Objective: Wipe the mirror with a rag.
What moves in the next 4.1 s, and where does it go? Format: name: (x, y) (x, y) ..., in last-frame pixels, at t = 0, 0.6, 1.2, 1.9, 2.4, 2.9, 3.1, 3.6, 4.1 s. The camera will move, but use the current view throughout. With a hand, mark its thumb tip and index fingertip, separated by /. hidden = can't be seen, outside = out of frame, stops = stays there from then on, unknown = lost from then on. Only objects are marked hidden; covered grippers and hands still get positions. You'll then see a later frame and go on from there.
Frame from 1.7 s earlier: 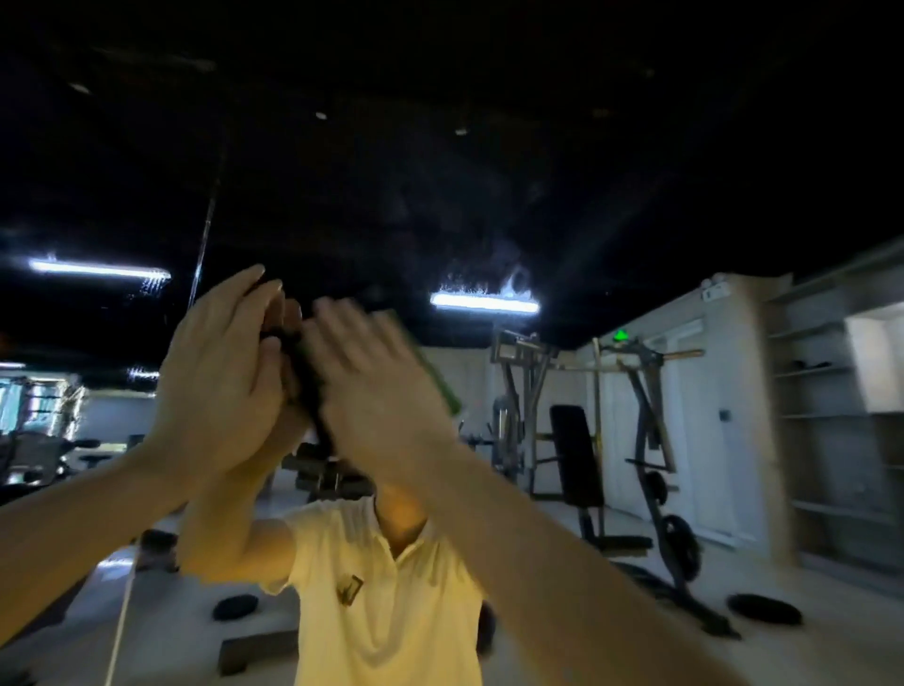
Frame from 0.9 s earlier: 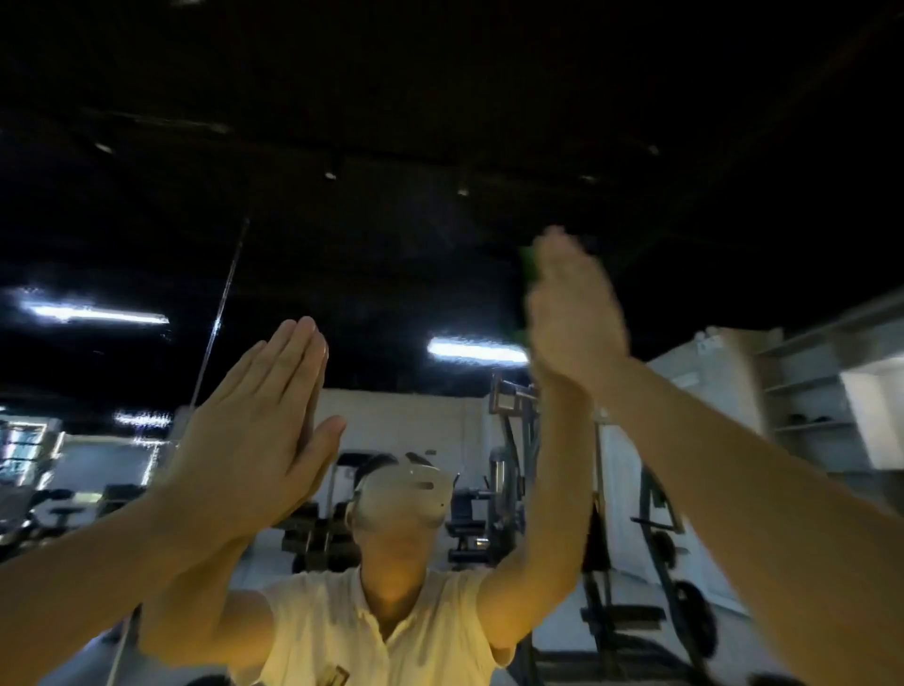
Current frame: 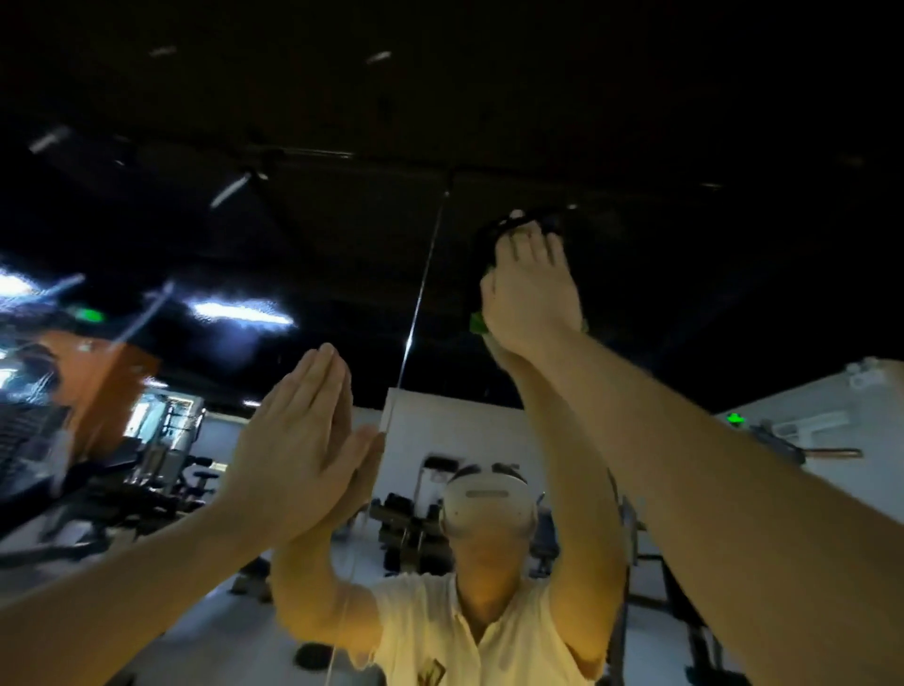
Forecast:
black and green rag: (517, 276) (443, 588) outside outside outside (656, 449) (343, 586) (415, 390) (283, 490)
left hand: (369, 425)/(337, 354) (317, 536)/(294, 468) (309, 665)/(303, 571) outside/(260, 652) outside/(267, 653) outside/(262, 657) outside/(236, 586) (179, 554)/(200, 494) (66, 615)/(79, 520)
right hand: (492, 271)/(508, 230) (471, 536)/(451, 476) outside outside/(455, 661) outside (623, 458)/(661, 415) (348, 600)/(337, 517) (374, 411)/(409, 360) (276, 501)/(279, 443)

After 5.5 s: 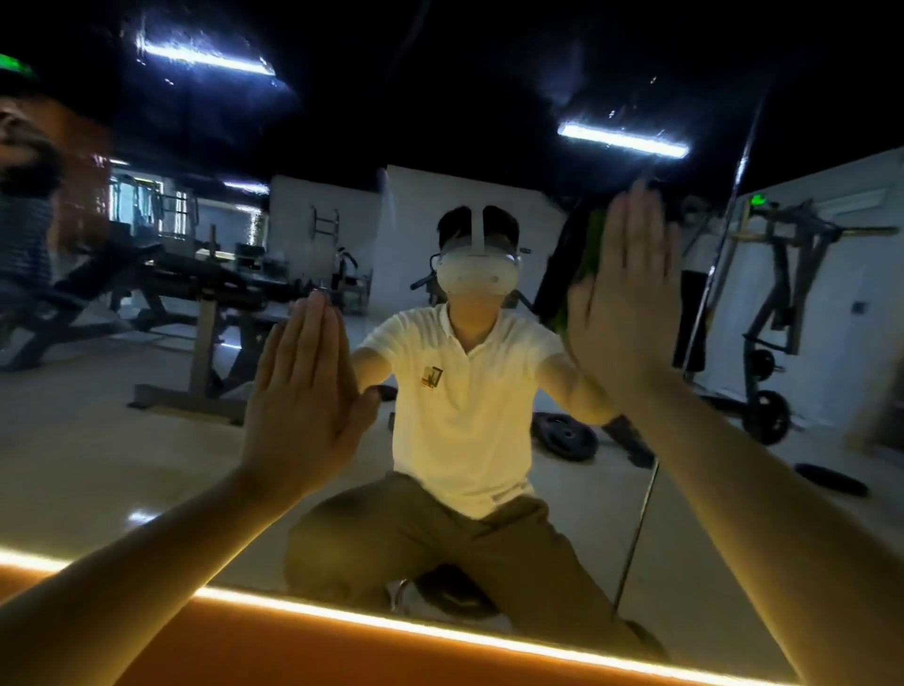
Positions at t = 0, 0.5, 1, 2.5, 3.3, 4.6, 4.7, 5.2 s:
black and green rag: (610, 269) (416, 376) (553, 202) (216, 104) outside outside outside (193, 33)
left hand: (371, 382)/(326, 310) (324, 319)/(265, 253) (346, 350)/(270, 241) (161, 129)/(157, 70) (138, 86)/(115, 5) (325, 61)/outside (327, 60)/outside (75, 70)/(62, 11)
right hand: (587, 272)/(631, 199) (417, 401)/(400, 342) (527, 212)/(571, 148) (215, 98)/(225, 11) outside outside outside (157, 45)/outside

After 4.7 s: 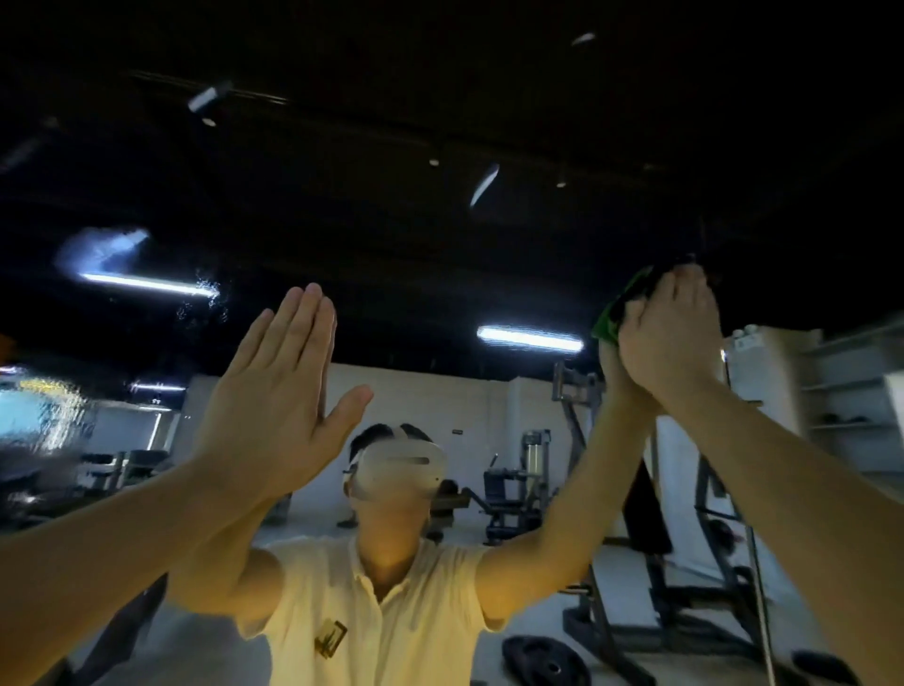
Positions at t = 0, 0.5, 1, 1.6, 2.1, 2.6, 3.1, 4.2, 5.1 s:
black and green rag: (638, 304) (225, 364) (348, 311) (284, 685) outside outside outside outside outside
left hand: (364, 382)/(320, 302) (84, 423)/(82, 358) (69, 547)/outside outside outside outside outside outside outside
right hand: (645, 300)/(676, 284) (184, 379)/(217, 299) (329, 282)/(375, 229) outside/(278, 602) outside outside/(219, 676) outside outside outside

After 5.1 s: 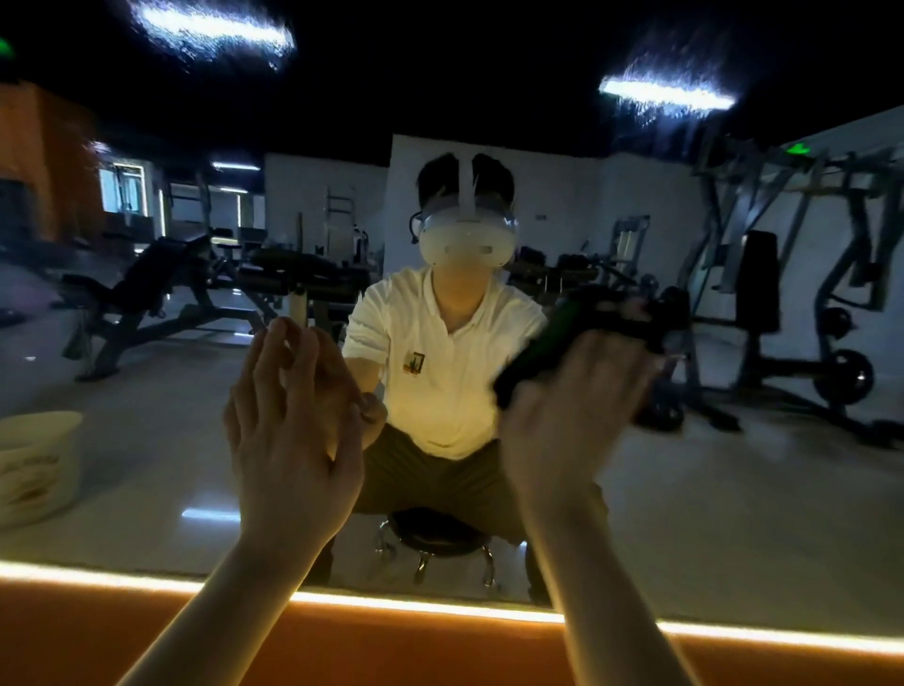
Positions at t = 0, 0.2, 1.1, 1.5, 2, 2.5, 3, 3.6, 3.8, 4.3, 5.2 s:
black and green rag: (582, 347) (357, 348) (437, 239) (654, 78) (797, 57) outside outside outside outside (281, 37) outside
left hand: (349, 397)/(300, 335) (301, 376)/(298, 343) (346, 172)/(318, 84) (400, 185)/(351, 81) (494, 30)/outside outside outside outside outside outside outside
right hand: (545, 365)/(597, 328) (322, 395)/(317, 317) (438, 260)/(429, 177) (629, 78)/(688, 54) (816, 38)/outside outside outside outside outside (297, 57)/outside outside

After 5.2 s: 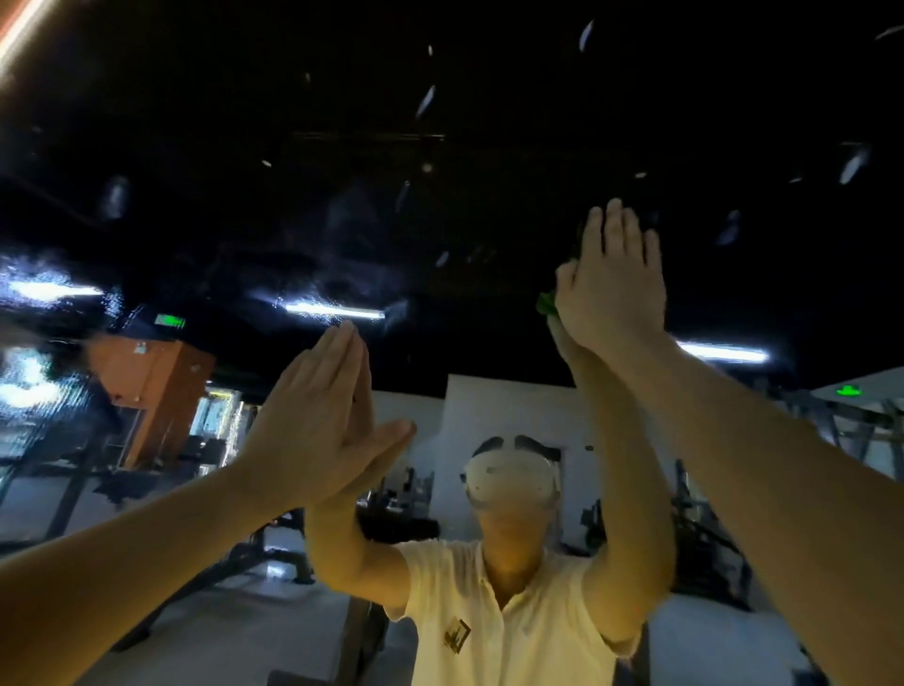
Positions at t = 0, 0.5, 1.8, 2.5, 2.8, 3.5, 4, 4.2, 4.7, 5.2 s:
black and green rag: (582, 276) (535, 255) (521, 411) (552, 348) (304, 554) (397, 328) outside (374, 563) outside (378, 681)
left hand: (406, 420)/(353, 332) (381, 421)/(348, 342) (491, 397)/(479, 352) (401, 424)/(379, 364) (262, 472)/(245, 407) (233, 491)/(213, 408) (205, 579)/(223, 500) (239, 633)/(228, 522) outside/(192, 623) outside/(203, 643)
right hand: (574, 257)/(605, 211) (530, 233)/(563, 190) (510, 422)/(518, 354) (514, 354)/(542, 305) (320, 584)/(296, 511) (383, 344)/(395, 281) outside/(214, 639) (361, 603)/(346, 548) outside outside/(386, 635)

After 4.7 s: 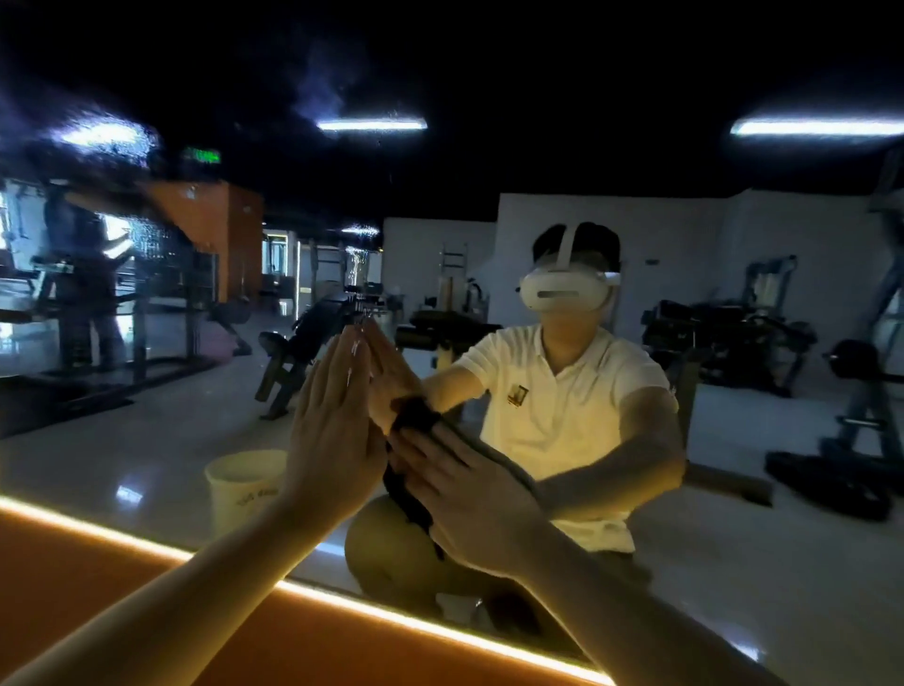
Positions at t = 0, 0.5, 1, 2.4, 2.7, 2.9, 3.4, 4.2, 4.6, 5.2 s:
black and green rag: (431, 467) (510, 378) (759, 389) (439, 417) (269, 370) (226, 371) (383, 314) (431, 231) (186, 230) (307, 106)
left hand: (382, 395)/(363, 340) (419, 424)/(370, 358) (433, 423)/(369, 363) (259, 435)/(223, 372) (204, 407)/(209, 364) (172, 379)/(169, 345) (223, 394)/(177, 340) (222, 285)/(179, 225) (119, 196)/(126, 150) (165, 164)/(157, 115)
right hand: (423, 507)/(402, 446) (482, 404)/(513, 350) (758, 402)/(820, 363) (409, 437)/(448, 395) (230, 396)/(249, 338) (202, 400)/(206, 339) (348, 338)/(401, 308) (398, 249)/(451, 222) (180, 246)/(171, 187) (271, 106)/(324, 67)

